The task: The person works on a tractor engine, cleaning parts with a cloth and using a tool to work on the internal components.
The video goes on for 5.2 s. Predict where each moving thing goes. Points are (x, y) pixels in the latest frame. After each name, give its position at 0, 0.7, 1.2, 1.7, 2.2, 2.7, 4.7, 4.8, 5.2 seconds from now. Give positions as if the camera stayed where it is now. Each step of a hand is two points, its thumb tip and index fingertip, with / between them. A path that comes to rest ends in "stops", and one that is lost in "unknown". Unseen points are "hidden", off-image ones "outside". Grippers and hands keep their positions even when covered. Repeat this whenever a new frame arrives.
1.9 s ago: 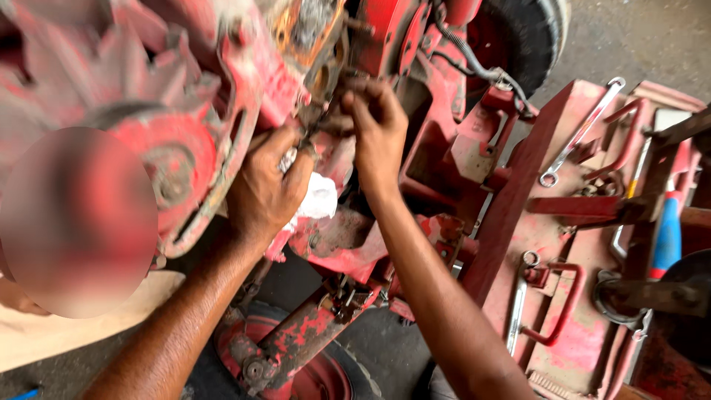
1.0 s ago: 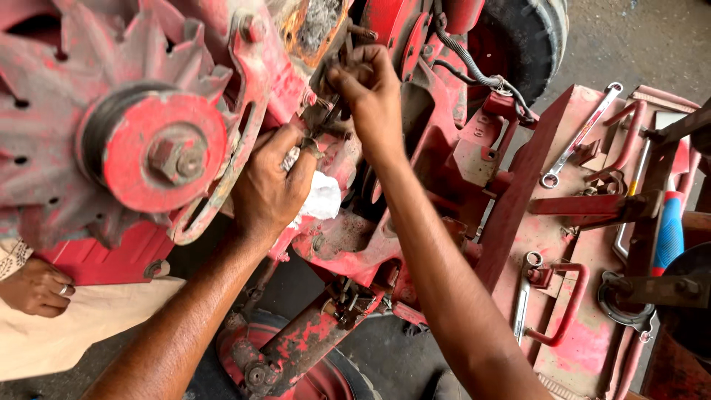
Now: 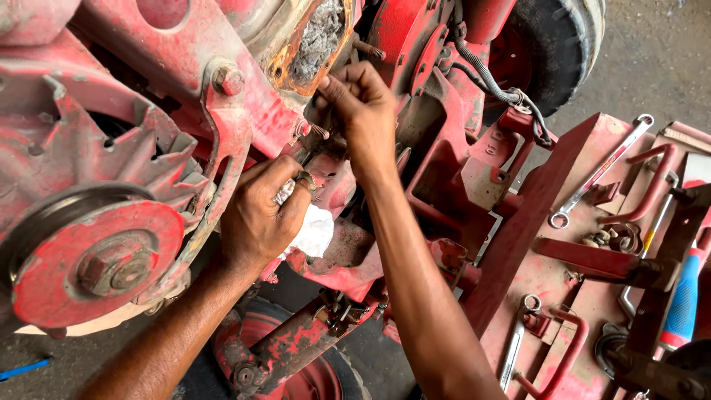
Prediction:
white cloth rag: (312, 230) (304, 232) (304, 233) (304, 240) (307, 235) (306, 251) (285, 102) (274, 119) (266, 142)
left hand: (303, 180)/(296, 183) (296, 179)/(285, 179) (295, 178)/(285, 177) (297, 185)/(286, 191) (299, 177)/(295, 172) (294, 209)/(287, 209) (237, 55)/(236, 52) (223, 84)/(242, 82) (219, 109)/(241, 105)
right hand: (326, 79)/(333, 86) (305, 104)/(316, 104) (311, 104)/(324, 108) (341, 54)/(340, 77) (304, 124)/(314, 127) (313, 126)/(317, 123) (319, 60)/(323, 57) (314, 59)/(322, 58) (335, 76)/(347, 73)

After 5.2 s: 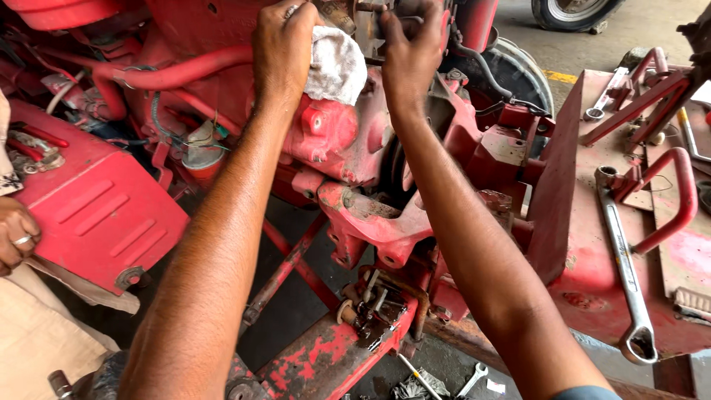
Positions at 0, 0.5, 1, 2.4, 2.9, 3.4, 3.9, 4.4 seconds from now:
white cloth rag: (333, 64) (333, 90) (340, 119) outside (334, 173) (339, 171) (319, 154) (321, 164)
dark gasket scrap: hidden hidden (427, 166) outside stops
left hand: (308, 12)/(319, 27) (302, 22)/(313, 45) (315, 57)/(320, 51) (566, 321)/(551, 334) (348, 105)/(352, 95) (344, 103)/(336, 108) (325, 91)/(325, 96) (331, 95)/(332, 95)
right hand: (391, 13)/(398, 16) (392, 29)/(396, 25) (418, 173)/(421, 172) (590, 376)/(601, 296) (414, 85)/(413, 87) (418, 83)/(418, 87) (395, 71)/(398, 71) (383, 78)/(388, 78)

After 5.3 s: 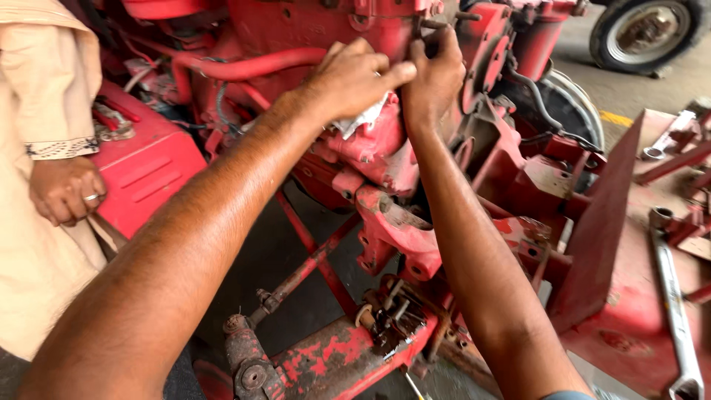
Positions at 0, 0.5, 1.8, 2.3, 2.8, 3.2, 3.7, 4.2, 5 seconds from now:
white cloth rag: (362, 117) (350, 93) (339, 100) (337, 98) (338, 95) (334, 98) (338, 96) (336, 100) (338, 102)
left hand: (404, 75)/(384, 74) (380, 67)/(379, 65) (382, 52)/(376, 51) (383, 48)/(375, 47) (379, 46)/(372, 50) (379, 49)/(372, 51) (381, 44)/(375, 44) (380, 48)/(372, 48) (380, 51)/(372, 51)
right hand: (423, 37)/(429, 33) (420, 14)/(422, 4) (410, 3)/(414, 1) (417, 16)/(417, 10) (415, 31)/(421, 25) (411, 29)/(411, 25) (414, 24)/(412, 17) (409, 14)/(408, 10) (409, 27)/(411, 21)

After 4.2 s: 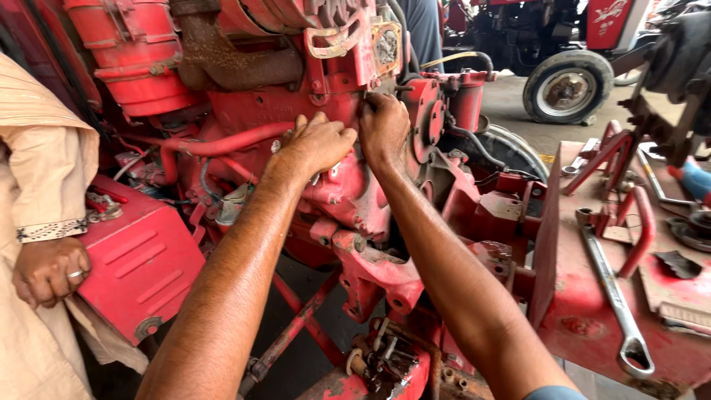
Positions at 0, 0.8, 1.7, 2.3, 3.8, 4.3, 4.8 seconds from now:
white cloth rag: (318, 176) (319, 177) (321, 174) (320, 176) (275, 156) (273, 151) hidden
left hand: (349, 132)/(342, 133) (350, 134)/(343, 135) (350, 131)/(345, 131) (350, 130)/(343, 129) (352, 122)/(345, 114) (385, 145)/(370, 91) (346, 190)/(351, 171)
right hand: (368, 106)/(367, 103) (369, 115)/(371, 110) (397, 107)/(391, 107) (386, 119)/(385, 116) (381, 132)/(378, 140) (379, 133)/(383, 139) (385, 129)/(387, 134)

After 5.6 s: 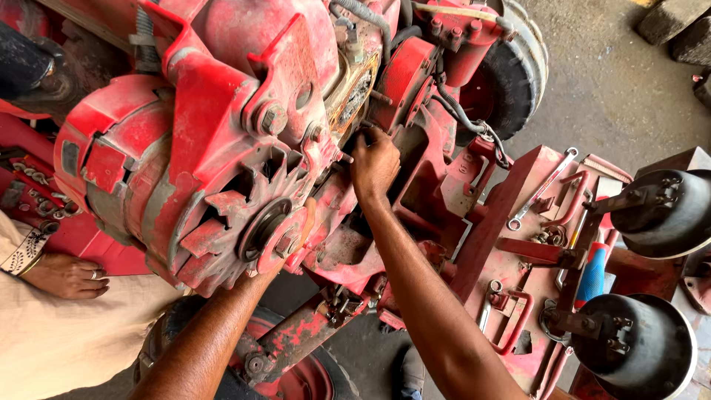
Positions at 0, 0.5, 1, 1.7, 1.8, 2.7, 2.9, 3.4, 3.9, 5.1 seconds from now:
right hand: (360, 134)/(362, 127) (360, 139)/(364, 132) (352, 142)/(356, 136) (362, 134)/(366, 142) (380, 117)/(383, 116) (372, 109)/(372, 104) (365, 108)/(365, 104) (366, 112)/(364, 104) (371, 110)/(373, 100) (373, 127)/(374, 118)

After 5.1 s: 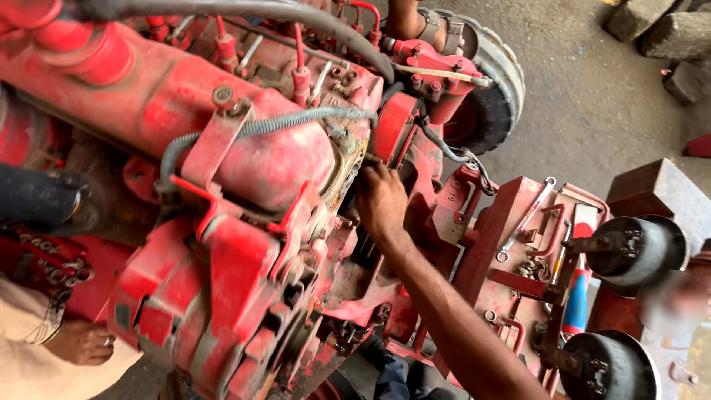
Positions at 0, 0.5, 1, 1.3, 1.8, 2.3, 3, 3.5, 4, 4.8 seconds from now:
white cloth rag: hidden hidden (321, 318) outside outside outside (432, 242) (418, 221) stops
scraper with blue and red handle: (579, 278) (579, 278) (579, 278) (579, 278) (565, 286) (660, 347) (440, 200) (412, 189) (407, 191) (408, 185)
left hand: (274, 258)/(279, 253) (273, 258)/(280, 252) (310, 299)/(319, 298) (436, 393)/(443, 393) outside outside (403, 196)/(418, 195) (390, 187)/(394, 181) stops
right hand: (361, 177)/(361, 169) (368, 171)/(366, 166) (671, 367)/(660, 354) (547, 368)/(547, 353) (546, 290)/(558, 284) (629, 339)/(643, 323) (431, 208)/(431, 193) (409, 201)/(405, 188) (404, 206)/(398, 190) (411, 203)/(404, 187)

